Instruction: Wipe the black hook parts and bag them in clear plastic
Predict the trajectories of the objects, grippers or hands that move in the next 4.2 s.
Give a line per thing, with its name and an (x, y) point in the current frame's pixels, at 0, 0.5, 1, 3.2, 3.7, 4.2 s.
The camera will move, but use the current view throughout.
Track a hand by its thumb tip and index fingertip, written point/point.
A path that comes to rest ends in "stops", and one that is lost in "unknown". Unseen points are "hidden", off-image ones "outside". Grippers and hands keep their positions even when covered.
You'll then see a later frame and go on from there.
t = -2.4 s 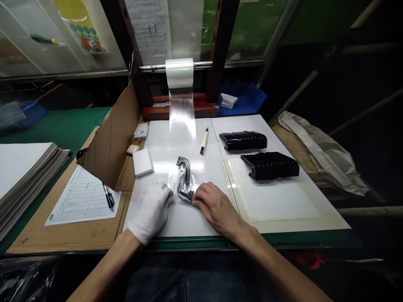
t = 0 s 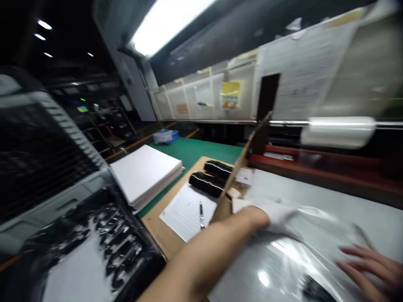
black hook parts in clear plastic bag: hidden outside outside (75, 251) (65, 251) hidden

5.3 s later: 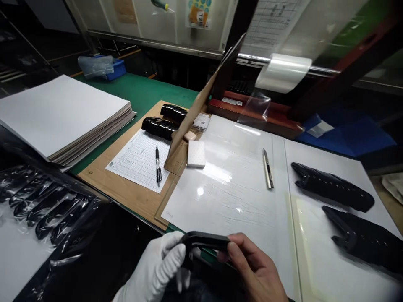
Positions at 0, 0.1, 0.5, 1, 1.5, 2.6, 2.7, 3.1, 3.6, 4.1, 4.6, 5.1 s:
black hook part: (200, 241) (186, 232) (169, 220) (187, 229) (200, 236) (181, 265) (188, 251) (187, 247) (195, 238) (205, 268) (208, 268) (194, 248)
white sponge pad: (196, 154) (196, 154) (194, 178) (204, 262) (194, 260) (199, 249) (215, 227) (207, 223) (220, 226) (220, 259) (213, 258) (219, 222)
left hand: (192, 240)/(193, 266) (178, 236)/(180, 243) (181, 217)/(184, 204) unknown
right hand: (229, 242)/(223, 250) (216, 222)/(208, 224) (189, 180)/(191, 177) (218, 270)/(209, 244) (202, 269)/(193, 255) (212, 253)/(202, 234) (215, 247)/(207, 228) (207, 250)/(194, 231) (214, 248)/(207, 225) (227, 254)/(213, 233) (229, 260)/(213, 238) (218, 247)/(212, 223)

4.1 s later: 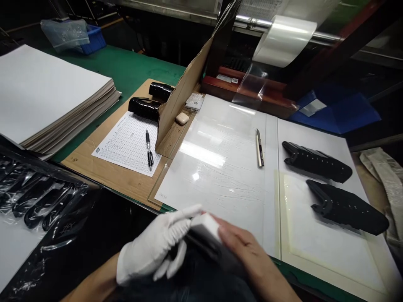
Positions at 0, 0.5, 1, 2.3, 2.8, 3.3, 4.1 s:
black hook part: (196, 241) (199, 241) (186, 224) (197, 223) (173, 235) (170, 234) (165, 220)
white sponge pad: (211, 232) (205, 232) (210, 200) (239, 231) (192, 220) (181, 208) (189, 149)
left hand: (188, 212)/(196, 208) (190, 210)/(197, 208) (190, 200)/(194, 242) (199, 228)/(204, 236) (198, 225)/(199, 225) (190, 224)/(192, 213) (176, 219)/(176, 199)
right hand: (217, 227)/(205, 210) (218, 232)/(204, 215) (209, 222)/(203, 201) (243, 221)/(223, 200) (197, 243)/(185, 228) (192, 227)/(181, 209) (196, 163)/(196, 149)

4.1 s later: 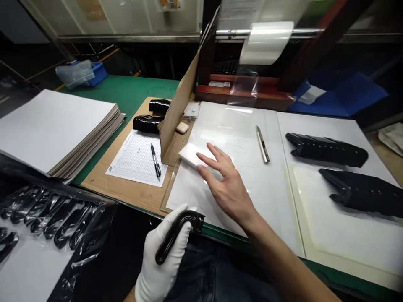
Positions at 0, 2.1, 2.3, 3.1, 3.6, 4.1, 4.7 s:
black hook part: (178, 226) (224, 192) (201, 182) (247, 185) (239, 176) stops
clear plastic film strip: (244, 90) (244, 90) (244, 90) (241, 158) (246, 155) (244, 137) (243, 130)
left hand: (189, 224)/(187, 205) (245, 191)/(239, 179) (211, 176)/(205, 162) (258, 163)/(245, 177) (245, 206)/(243, 218) (233, 156)/(225, 161) (306, 204)/(292, 191)

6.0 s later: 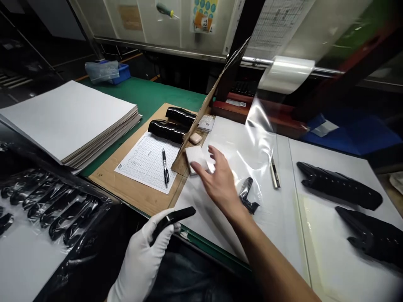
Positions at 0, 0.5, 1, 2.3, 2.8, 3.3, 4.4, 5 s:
black hook part: (170, 220) hidden hidden (198, 261) (199, 250) (208, 244) hidden (223, 249)
white sponge pad: (196, 158) (230, 252) (227, 262) (222, 246) (224, 229) (239, 234) hidden (250, 236)
left hand: (175, 223)/(175, 213) (237, 246)/(237, 244) unknown
right hand: (190, 165)/(203, 150) (253, 263)/(251, 232) (232, 279)/(221, 257) (229, 258)/(217, 237) (220, 258)/(207, 239) (228, 261)/(220, 237) (192, 250)/(191, 225) (245, 261)/(245, 233)

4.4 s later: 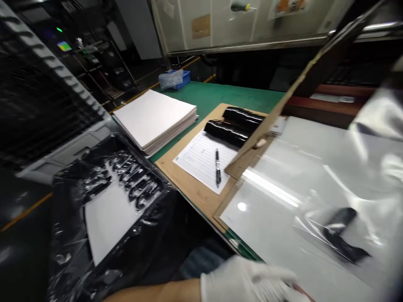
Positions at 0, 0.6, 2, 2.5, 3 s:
black hook part: hidden (304, 291) outside (272, 290) (258, 285)
white sponge pad: hidden (356, 298) outside (307, 291) (278, 260)
left hand: (283, 263)/(289, 270) (302, 272)/outside outside outside/(318, 298) (283, 282)/(279, 258)
right hand: (249, 267)/(247, 238) outside/(356, 290) outside outside/(307, 298) (299, 301)/(284, 262)

